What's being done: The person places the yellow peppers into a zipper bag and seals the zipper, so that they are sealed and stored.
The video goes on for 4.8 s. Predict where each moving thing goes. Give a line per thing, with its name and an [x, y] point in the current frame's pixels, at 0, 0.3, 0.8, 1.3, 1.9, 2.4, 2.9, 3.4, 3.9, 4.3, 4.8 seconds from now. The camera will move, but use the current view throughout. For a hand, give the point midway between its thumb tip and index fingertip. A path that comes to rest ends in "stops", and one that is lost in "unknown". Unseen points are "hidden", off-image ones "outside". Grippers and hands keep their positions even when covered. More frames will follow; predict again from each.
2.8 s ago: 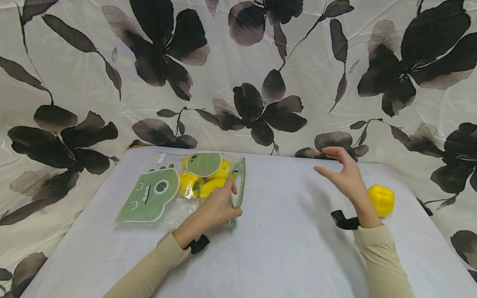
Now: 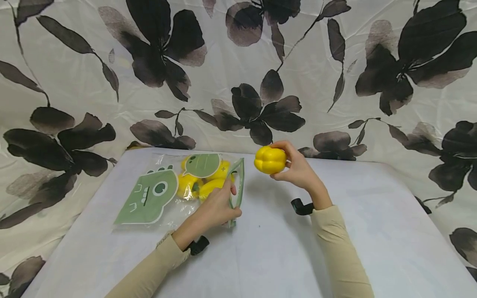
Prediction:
yellow bell pepper: [270, 160] [251, 175] [242, 183] [237, 183] [236, 183] [234, 182] [230, 181] [226, 179] [224, 178] [221, 179] [220, 181]
right hand: [264, 161] [247, 175] [235, 184] [230, 183] [234, 181] [233, 178] [231, 175] stops

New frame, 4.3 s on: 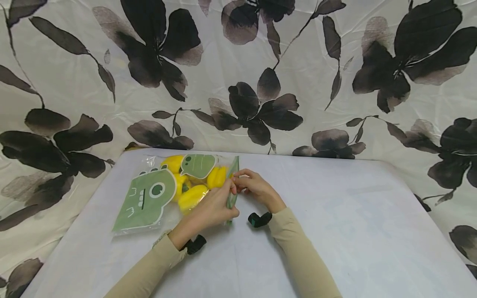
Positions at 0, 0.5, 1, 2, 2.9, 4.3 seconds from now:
left hand: [228, 201] [228, 201] [227, 201] [225, 203] [224, 219] [226, 221]
right hand: [227, 178] [226, 177] [226, 173] [228, 180] [245, 185] [232, 216]

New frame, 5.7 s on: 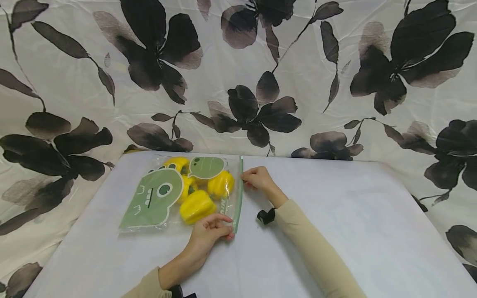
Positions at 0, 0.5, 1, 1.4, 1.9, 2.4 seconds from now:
yellow bell pepper: [221, 185] [221, 185] [221, 185] [221, 185] [261, 180] [278, 176]
clear zipper bag with green cartoon print: [184, 192] [185, 192] [185, 193] [192, 192] [232, 187] [251, 184]
right hand: [235, 177] [234, 189] [235, 189] [238, 188] [273, 181] [289, 179]

